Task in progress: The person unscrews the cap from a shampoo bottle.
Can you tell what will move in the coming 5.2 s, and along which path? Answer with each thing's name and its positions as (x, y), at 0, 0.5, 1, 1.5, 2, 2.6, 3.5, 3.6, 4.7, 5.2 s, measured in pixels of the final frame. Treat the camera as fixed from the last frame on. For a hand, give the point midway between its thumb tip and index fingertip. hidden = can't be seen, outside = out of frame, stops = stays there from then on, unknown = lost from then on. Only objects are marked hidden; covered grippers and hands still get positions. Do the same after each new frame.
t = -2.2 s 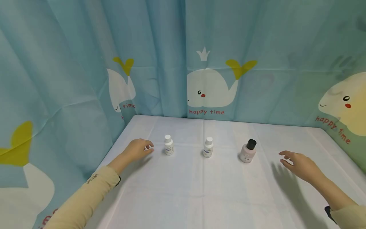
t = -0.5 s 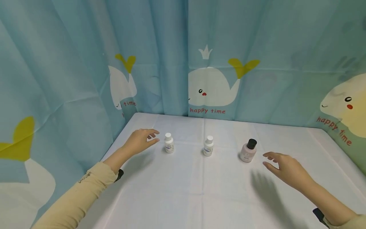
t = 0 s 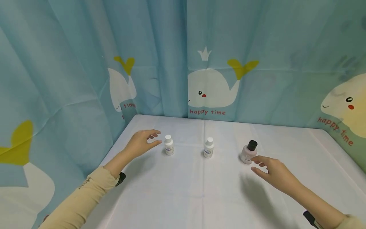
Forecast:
left hand: (160, 138) (159, 137) (162, 138) (165, 136) (166, 135) (166, 132) (166, 132) (166, 133) (171, 137) (172, 138)
right hand: (252, 166) (236, 168) (223, 170) (209, 170) (195, 167) (185, 158) (176, 147) (175, 147) (170, 147) (170, 147)

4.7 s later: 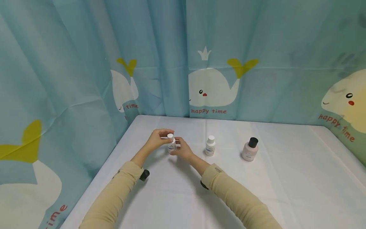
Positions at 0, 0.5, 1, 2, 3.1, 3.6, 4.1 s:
small white shampoo bottle: (172, 146) (172, 146) (174, 147) (180, 151) (205, 157) (212, 154) (216, 156)
white bottle cap: (170, 136) (171, 137) (173, 137) (179, 139) (204, 145) (209, 141) (211, 142)
left hand: (173, 136) (174, 137) (175, 137) (182, 141) (208, 147) (213, 143) (212, 143)
right hand: (172, 146) (172, 146) (173, 146) (178, 149) (204, 157) (211, 156) (214, 156)

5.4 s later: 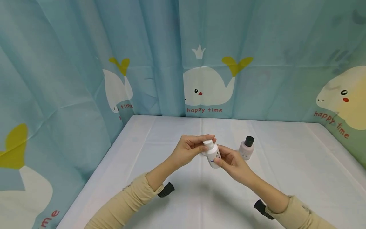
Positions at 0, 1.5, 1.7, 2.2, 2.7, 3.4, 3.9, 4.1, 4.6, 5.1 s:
small white shampoo bottle: (213, 156) (216, 150) stops
white bottle cap: (208, 144) (209, 136) stops
left hand: (212, 143) (210, 136) (208, 136) (208, 137) (207, 139) (209, 139) (211, 135) (211, 137) stops

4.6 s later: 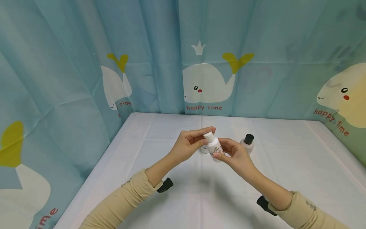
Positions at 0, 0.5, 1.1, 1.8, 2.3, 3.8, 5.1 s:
left hand: (212, 135) (210, 136) (209, 137) (210, 132) (209, 128) (213, 134) (210, 133)

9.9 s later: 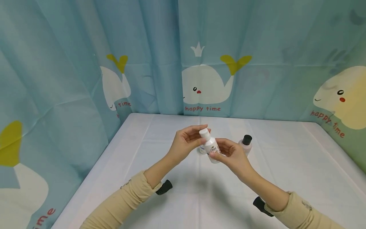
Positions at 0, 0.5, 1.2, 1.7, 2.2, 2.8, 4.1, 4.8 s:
left hand: (207, 133) (207, 131) (208, 127) (208, 133) (206, 135) (205, 128) (202, 134) (199, 136)

